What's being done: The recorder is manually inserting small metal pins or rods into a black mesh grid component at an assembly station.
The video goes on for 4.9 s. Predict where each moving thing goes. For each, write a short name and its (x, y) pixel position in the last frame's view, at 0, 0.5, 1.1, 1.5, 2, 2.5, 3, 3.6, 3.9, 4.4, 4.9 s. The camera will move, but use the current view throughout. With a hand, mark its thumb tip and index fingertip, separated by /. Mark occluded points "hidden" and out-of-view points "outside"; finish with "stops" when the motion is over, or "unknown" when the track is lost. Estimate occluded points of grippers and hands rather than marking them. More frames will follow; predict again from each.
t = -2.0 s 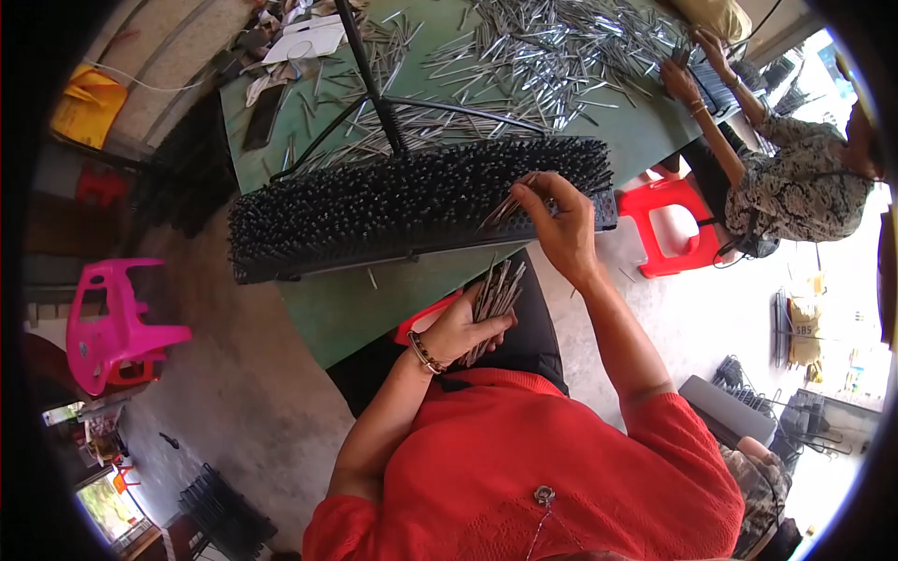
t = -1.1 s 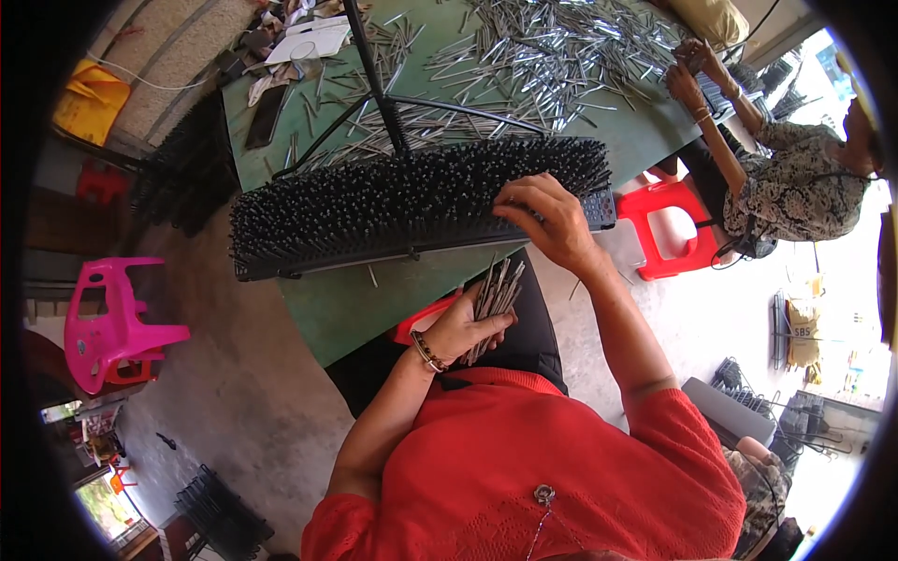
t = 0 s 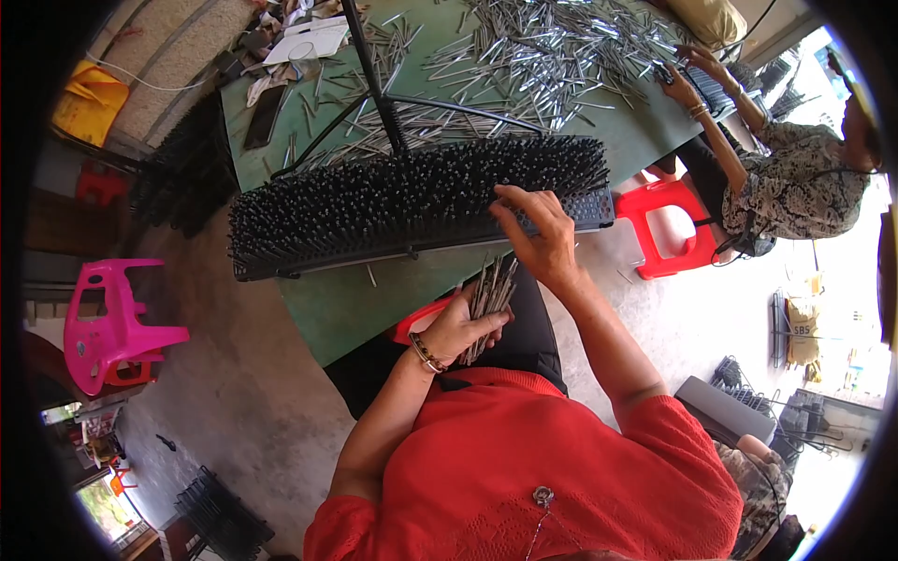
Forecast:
bundle of thin metal pins: (487, 302) (485, 301) (494, 295) (495, 298) (494, 299) (496, 300) (502, 304) (501, 307) (500, 308) (515, 307) (520, 303)
left hand: (505, 318)/(505, 300) (503, 316)/(505, 301) (512, 312)/(514, 292) (514, 311)/(518, 291) (512, 311)/(516, 291) (515, 312)/(517, 297) (522, 321)/(526, 303) unknown
right hand: (500, 215)/(500, 191) (503, 220)/(501, 201) (523, 241)/(519, 243) (558, 179)/(555, 168) (538, 199)/(533, 184) (527, 206)/(526, 184) (515, 252)/(511, 257) (546, 182)/(544, 176) (519, 210)/(520, 195) (529, 258)/(528, 243) (588, 185)/(586, 179)

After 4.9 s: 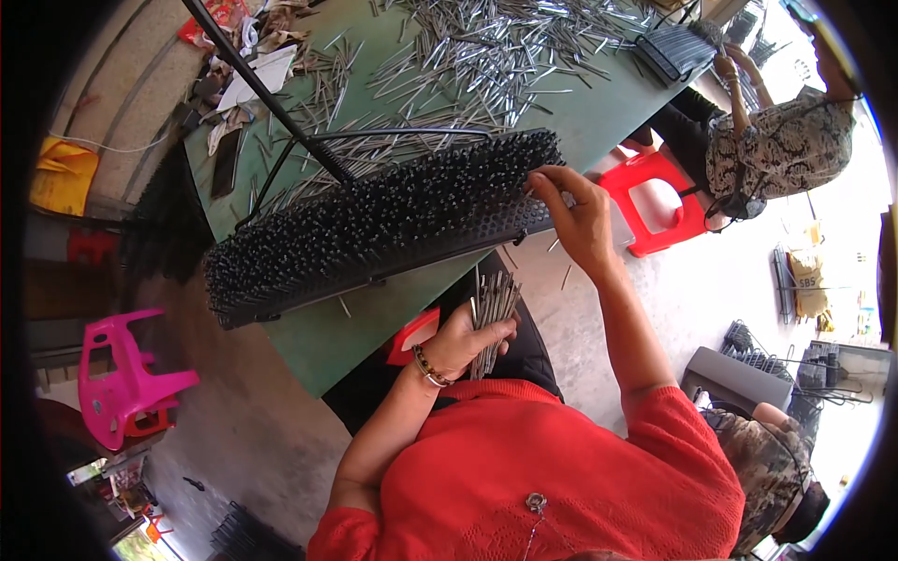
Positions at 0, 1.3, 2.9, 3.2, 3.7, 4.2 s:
small pinch of metal pins: hidden hidden (509, 284) (534, 199) (530, 193) hidden
left hand: (511, 327)/(515, 307) (504, 315)/(506, 299) (498, 304)/(500, 288) (506, 313)/(505, 297) (511, 316)/(514, 303) (510, 315)/(514, 303)
right hand: (538, 185)/(537, 178) (544, 187)/(548, 173) (515, 254)/(513, 258) (558, 180)/(557, 169) (553, 171)/(553, 159) (539, 190)/(541, 171)

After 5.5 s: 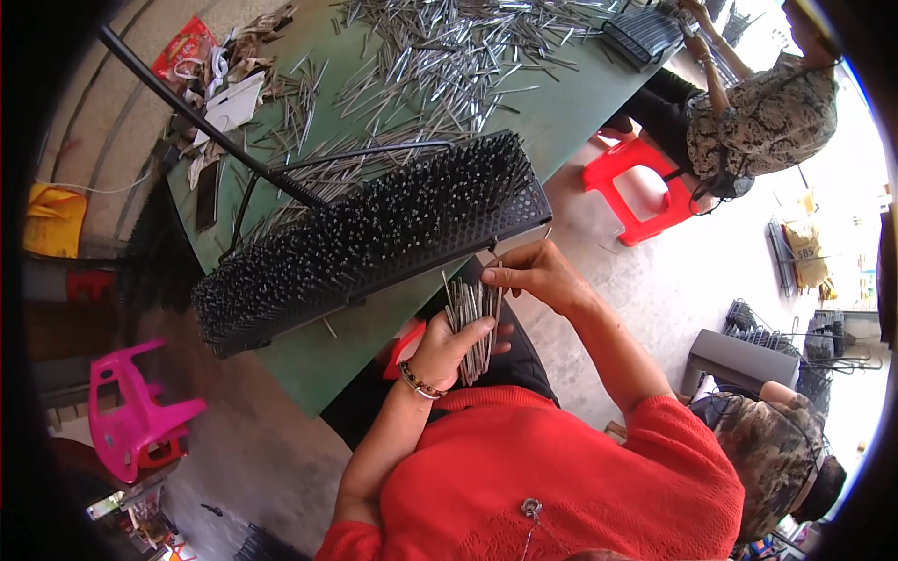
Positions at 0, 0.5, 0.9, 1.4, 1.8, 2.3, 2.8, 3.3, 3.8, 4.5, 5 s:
bundle of thin metal pins: (471, 323) (477, 323) (479, 323) (481, 324) (481, 326) (482, 320) (483, 320) (483, 321) (484, 323) (488, 326) (491, 330)
small pinch of metal pins: hidden hidden hidden hidden hidden (496, 292) (524, 191) (518, 189) hidden hidden hidden
right hand: (489, 273)/(492, 280) (536, 168)/(536, 161) (529, 173)/(529, 163) (517, 187)/(515, 167) (520, 190)/(521, 173) (497, 274)/(493, 276) (551, 173)/(549, 166) (543, 169)/(546, 160) (535, 174)/(538, 164) (520, 202)/(517, 186) (530, 193)/(527, 173)

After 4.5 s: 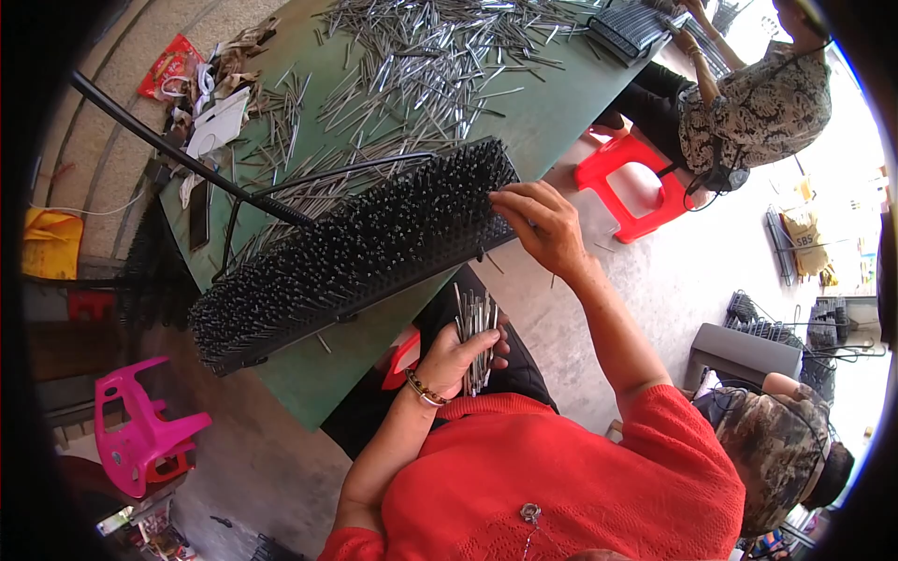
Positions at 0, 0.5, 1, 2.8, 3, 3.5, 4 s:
left hand: (495, 334)/(504, 322) (498, 338)/(508, 325) (480, 321)/(486, 308) (499, 327)/(509, 318) (500, 328)/(512, 319) (499, 324)/(511, 313) (492, 321)/(500, 312)
right hand: (504, 212)/(499, 196) (514, 201)/(509, 182) (484, 286)/(484, 281) (536, 175)/(530, 166) (525, 185)/(519, 171) (526, 217)/(522, 203) (489, 297)/(493, 300)

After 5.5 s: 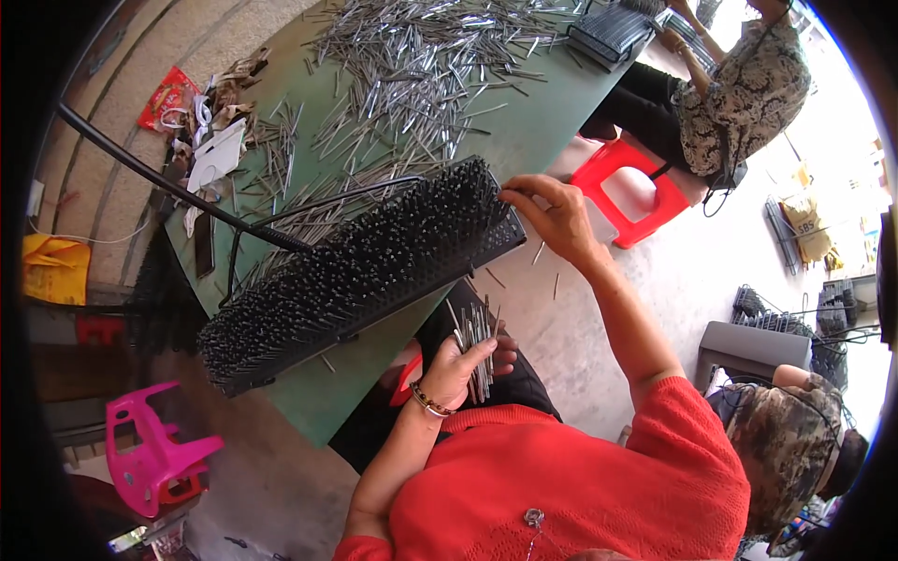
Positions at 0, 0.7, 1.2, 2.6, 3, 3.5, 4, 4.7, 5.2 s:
bundle of thin metal pins: (477, 346) (478, 350) (480, 351) (469, 343) (470, 345) (477, 353) (475, 350) (458, 348) (460, 353)
small pinch of metal pins: hidden hidden hidden hidden (527, 231) (513, 208) hidden hidden hidden
small pinch of metal pins: hidden hidden hidden hidden hidden hidden hidden (480, 304) (448, 246)
left hand: (492, 342)/(502, 327) (493, 344)/(503, 329) (494, 345)/(504, 330) (487, 336)/(494, 321) (488, 337)/(494, 325) (495, 345)/(503, 331) (490, 344)/(500, 327) (472, 334)/(483, 321) (472, 338)/(484, 326)
right hand: (512, 197)/(513, 186) (509, 209)/(512, 200) (512, 214)/(512, 204) (492, 273)/(495, 263) (542, 210)/(539, 209) (533, 181)/(533, 175) (517, 204)/(517, 190) (480, 269)/(482, 274) (458, 223)/(457, 210)

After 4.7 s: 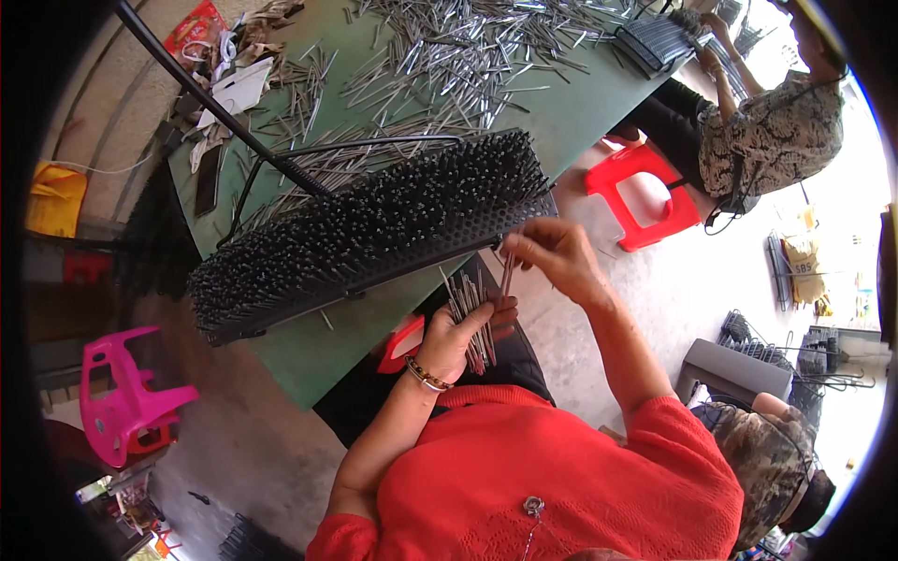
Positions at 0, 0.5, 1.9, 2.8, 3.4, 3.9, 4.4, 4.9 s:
bundle of thin metal pins: (471, 318) (472, 324) (477, 327) (472, 323) (479, 329) stops
small pinch of metal pins: (505, 275) (484, 210) hidden hidden hidden hidden hidden hidden
small pinch of metal pins: hidden hidden hidden (494, 272) (494, 218) hidden hidden hidden
left hand: (489, 306)/(500, 295) (487, 310)/(500, 300) (492, 315)/(506, 304) (492, 312)/(504, 297) (500, 322)/(512, 305) (499, 322)/(513, 309) (505, 330)/(523, 321) (499, 321)/(515, 314)
right hand: (513, 239)/(510, 246) (499, 189)/(500, 176) (485, 213)/(484, 194) (506, 240)/(508, 248) (505, 205)/(507, 187) (504, 208)/(502, 189) (479, 288)/(477, 288) (492, 212)/(493, 186)

